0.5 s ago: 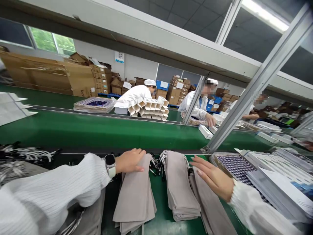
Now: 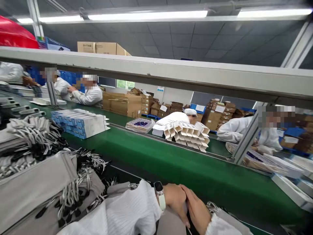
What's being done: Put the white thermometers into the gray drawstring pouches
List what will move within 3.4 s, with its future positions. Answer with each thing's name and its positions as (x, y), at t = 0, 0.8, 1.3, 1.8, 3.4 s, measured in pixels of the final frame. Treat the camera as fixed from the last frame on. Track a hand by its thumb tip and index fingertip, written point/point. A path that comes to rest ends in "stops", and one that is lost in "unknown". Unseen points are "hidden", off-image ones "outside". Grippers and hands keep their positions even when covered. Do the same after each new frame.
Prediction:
gray drawstring pouch bundle: (34, 186) (34, 186) (34, 186) hidden (16, 210)
left hand: (189, 230)/(186, 205) outside/(129, 224) outside unknown
right hand: (188, 199)/(180, 184) (194, 204)/(183, 180) (193, 202)/(183, 181) (193, 203)/(182, 182) (196, 206)/(183, 182)

